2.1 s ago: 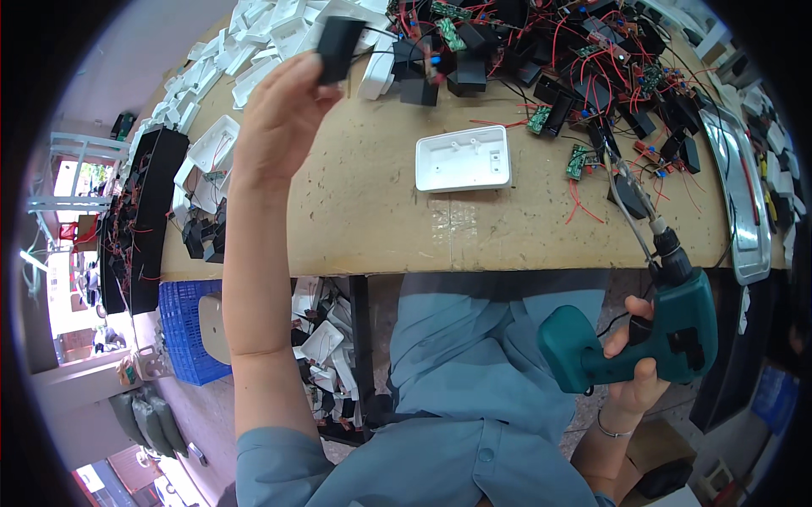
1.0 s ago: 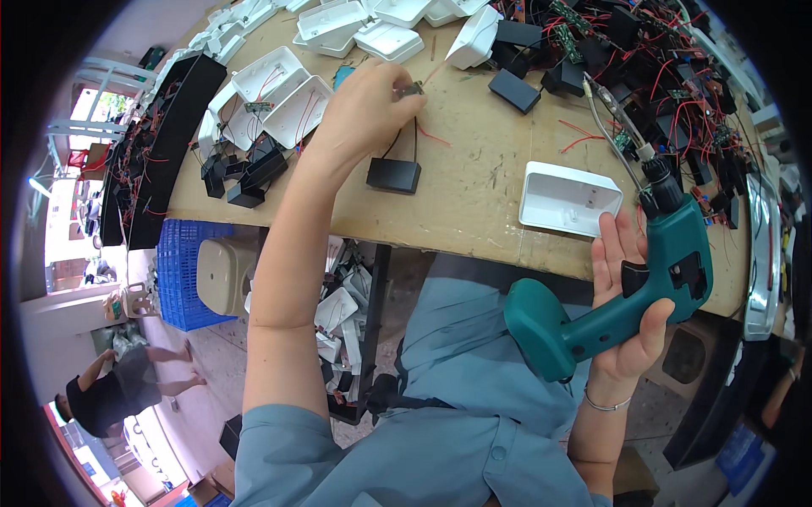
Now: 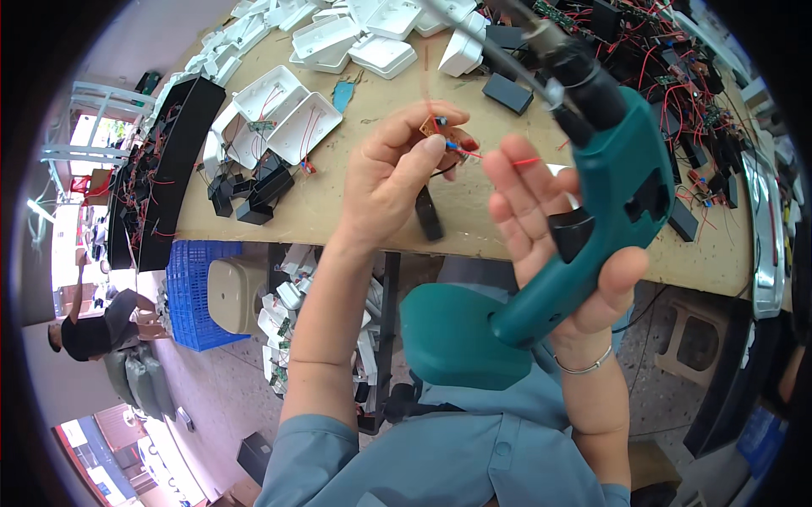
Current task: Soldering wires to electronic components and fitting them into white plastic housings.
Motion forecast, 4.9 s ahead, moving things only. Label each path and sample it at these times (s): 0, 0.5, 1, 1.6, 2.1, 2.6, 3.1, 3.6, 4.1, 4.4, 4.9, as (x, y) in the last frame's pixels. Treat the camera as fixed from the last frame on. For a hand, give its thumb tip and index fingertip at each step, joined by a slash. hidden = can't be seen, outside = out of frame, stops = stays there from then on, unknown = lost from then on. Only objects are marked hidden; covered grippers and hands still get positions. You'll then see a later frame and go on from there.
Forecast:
teal soldering gun: (609, 209) (660, 255) (686, 284) (664, 262) (707, 341) (672, 362) (671, 363) (673, 361) (673, 370) (675, 371) (688, 378)
white plastic housing: (566, 181) (566, 181) (566, 181) (578, 197) (578, 194) (586, 192) (588, 192) (592, 187) (571, 184) stops
black capacitor with wired circuit board: (429, 215) (423, 201) (417, 185) (448, 214) (445, 213) (446, 211) (463, 214) (475, 221) (464, 220) (479, 220) (472, 225)
left hand: (437, 144)/(455, 116) (530, 189)/(537, 167) (520, 211)/(526, 200) (571, 249)/(576, 238) (564, 225)/(569, 218) (570, 208)/(572, 200) (579, 236)/(584, 230) (581, 215)/(576, 211) (575, 200)/(571, 190) (591, 214)/(589, 202) (571, 290)/(590, 208)

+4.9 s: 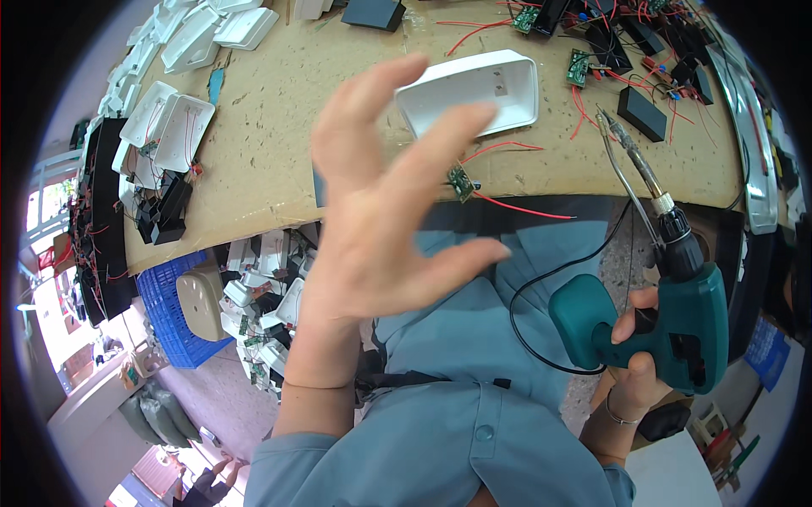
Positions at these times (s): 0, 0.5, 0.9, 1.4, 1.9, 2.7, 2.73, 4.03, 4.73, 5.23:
teal soldering gun: (683, 323) (683, 324) (688, 312) (666, 266) (630, 232) (613, 228) (613, 228) (699, 277) (658, 299) (642, 280)
white plastic housing: (467, 96) (467, 96) (467, 96) (467, 96) (467, 96) (467, 96) (467, 96) (467, 96) (490, 88) (494, 87)
black capacitor with wired circuit board: (318, 185) (330, 174) (333, 174) (335, 177) (333, 177) (332, 179) (331, 179) (333, 173) stops
left hand: (491, 229)/(481, 112) (496, 163)/(505, 147) (498, 161)/(513, 143) (499, 194)/(503, 131) (484, 197)/(491, 154) (470, 204)/(467, 174) (470, 201)/(470, 171) (479, 141)/(490, 129) (475, 94)/(472, 97) (454, 89)/(455, 98)
right hand: (637, 364)/(664, 283) (640, 358)/(671, 281) (650, 354)/(674, 274) (673, 318)/(624, 200) (647, 298)/(579, 186) (615, 306)/(557, 187) (617, 305)/(558, 186) (681, 346)/(664, 214) (613, 348)/(631, 265) (591, 322)/(614, 252)

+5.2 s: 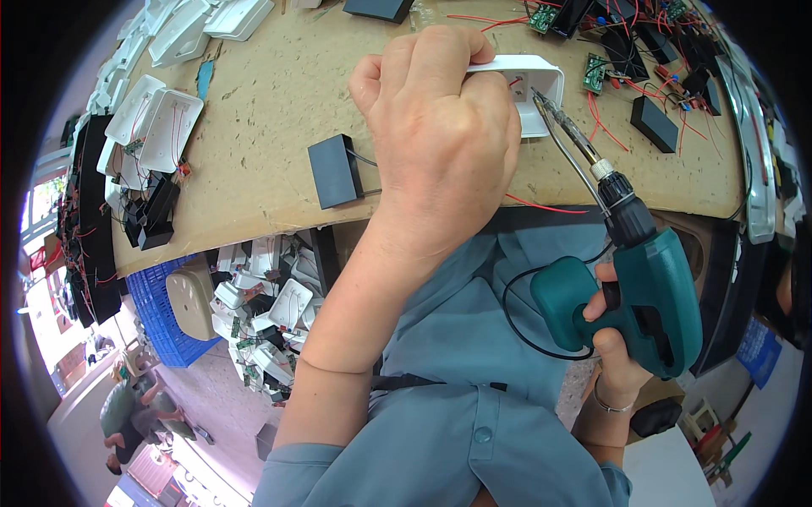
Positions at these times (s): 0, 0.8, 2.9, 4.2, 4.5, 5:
teal soldering gun: (650, 294) (648, 274) (643, 282) (695, 336) (693, 338) (690, 342)
white plastic housing: (520, 93) (521, 91) (522, 90) (485, 98) stops
left hand: (472, 90)/(473, 100) (474, 95)/(471, 103) (477, 96)/(473, 99) (510, 175)/(523, 159) (523, 219)/(531, 209) (520, 207)/(544, 181)
right hand: (599, 336)/(621, 264) (594, 310)/(618, 251) (582, 317)/(604, 290) (639, 367)/(677, 283) (637, 370)/(677, 288) (635, 370)/(680, 290)

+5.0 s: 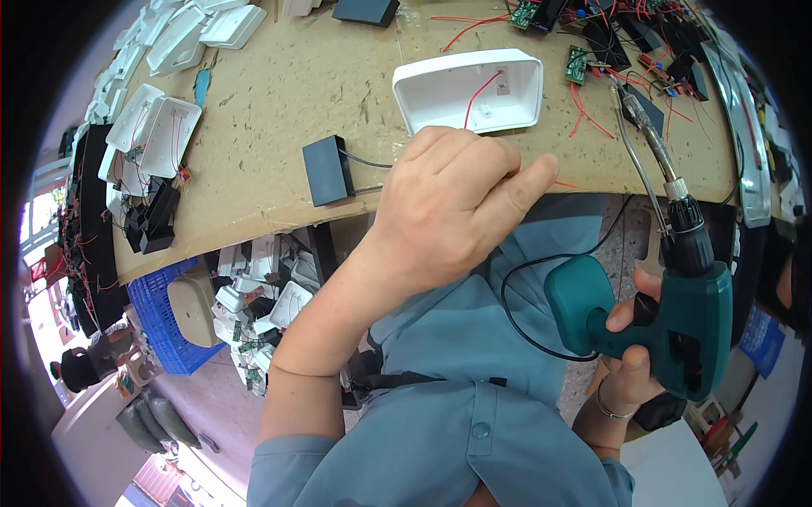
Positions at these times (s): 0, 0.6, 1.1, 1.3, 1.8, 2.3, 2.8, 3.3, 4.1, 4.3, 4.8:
teal soldering gun: (688, 323) (661, 331) (633, 318) (631, 314) (626, 301) (617, 279) (622, 275) (620, 275) (620, 278) (626, 287) (667, 329)
white plastic housing: (468, 93) (484, 88) (487, 80) (487, 82) (484, 83) (477, 84) (470, 83) (465, 85) (451, 93) (451, 84) (415, 69)
black capacitor with wired circuit board: (327, 170) (319, 172) (314, 169) (312, 170) (307, 173) (300, 174) (294, 174) (290, 178) (290, 181) (285, 180) (277, 183)
left hand: (508, 197)/(529, 169) (479, 125)/(474, 106) (455, 104)/(447, 97) (454, 106)/(446, 101) (451, 110)/(445, 104) (449, 108)/(439, 108) (446, 108)/(437, 112) (449, 109)/(440, 112) (450, 114)/(441, 117) (452, 109)/(447, 110) (498, 136)/(504, 83)
right hand: (632, 353)/(675, 273) (605, 372)/(638, 285) (569, 360)/(600, 282) (566, 353)/(598, 281) (556, 341)/(594, 272) (547, 320)/(578, 272) (548, 321)/(583, 284) (545, 326)/(600, 258) (545, 329)/(601, 265) (548, 338)/(611, 264) (609, 365)/(652, 281)

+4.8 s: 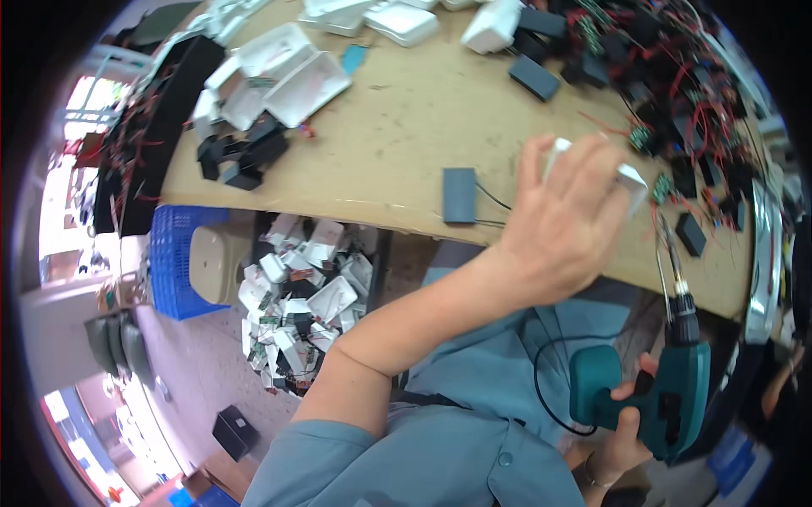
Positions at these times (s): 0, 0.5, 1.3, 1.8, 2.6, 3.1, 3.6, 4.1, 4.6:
teal soldering gun: (672, 393) (678, 381) (705, 357) (724, 354) (715, 362) (720, 343) (716, 350) (709, 322) (709, 298)
white plastic housing: (601, 175) (450, 108) (370, 58) stops
black capacitor with wired circuit board: (459, 195) (335, 191) hidden hidden (279, 165) stops
white plastic housing: (402, 22) (402, 22) (401, 31) (464, 34) (586, 189) (586, 189) (586, 189) (586, 189) (589, 180)
black capacitor with wired circuit board: (534, 77) (534, 77) (534, 77) (534, 77) (535, 72) outside outside (365, 190) (396, 182)
black capacitor with wired circuit board: hidden hidden hidden hidden hidden outside hidden (443, 81) (443, 81)
left hand: (597, 225)/(620, 192) (445, 145)/(440, 89) (439, 16)/(365, 2) (415, 38)/(437, 24) (569, 79)/(555, 70) outside unknown
right hand: (630, 411)/(666, 359) (644, 399)/(679, 355) (672, 377)/(696, 329) (699, 371)/(720, 319) (687, 388)/(711, 326) (695, 369)/(714, 313) (692, 367)/(711, 316) (698, 362)/(692, 282) unknown

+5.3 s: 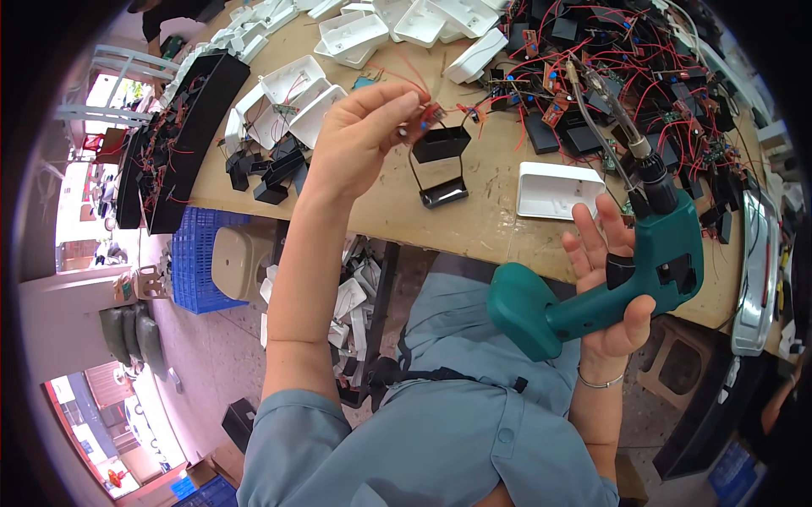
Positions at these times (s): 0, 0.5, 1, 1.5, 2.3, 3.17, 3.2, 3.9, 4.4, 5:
teal soldering gun: (653, 264) (649, 260) (650, 268) hidden hidden (677, 294) (680, 295) (690, 317) (639, 303) (678, 324)
black capacitor with wired circuit board: (444, 193) (446, 197) (449, 188) (419, 194) (377, 167) (429, 234) (430, 235) (435, 233) (439, 235) (422, 242)
black capacitor with wired circuit board: (440, 143) (433, 145) (433, 145) (433, 145) (432, 170) (437, 166) stops
left hand: (411, 98)/(422, 93) (428, 131)/(405, 96) (414, 121)/(403, 95) (374, 111)/(390, 87) (376, 69)/(394, 58) (540, 243)/(547, 227) (542, 245)/(548, 229) (547, 239)/(550, 234) (560, 250)/(569, 242) (553, 237)/(558, 227)

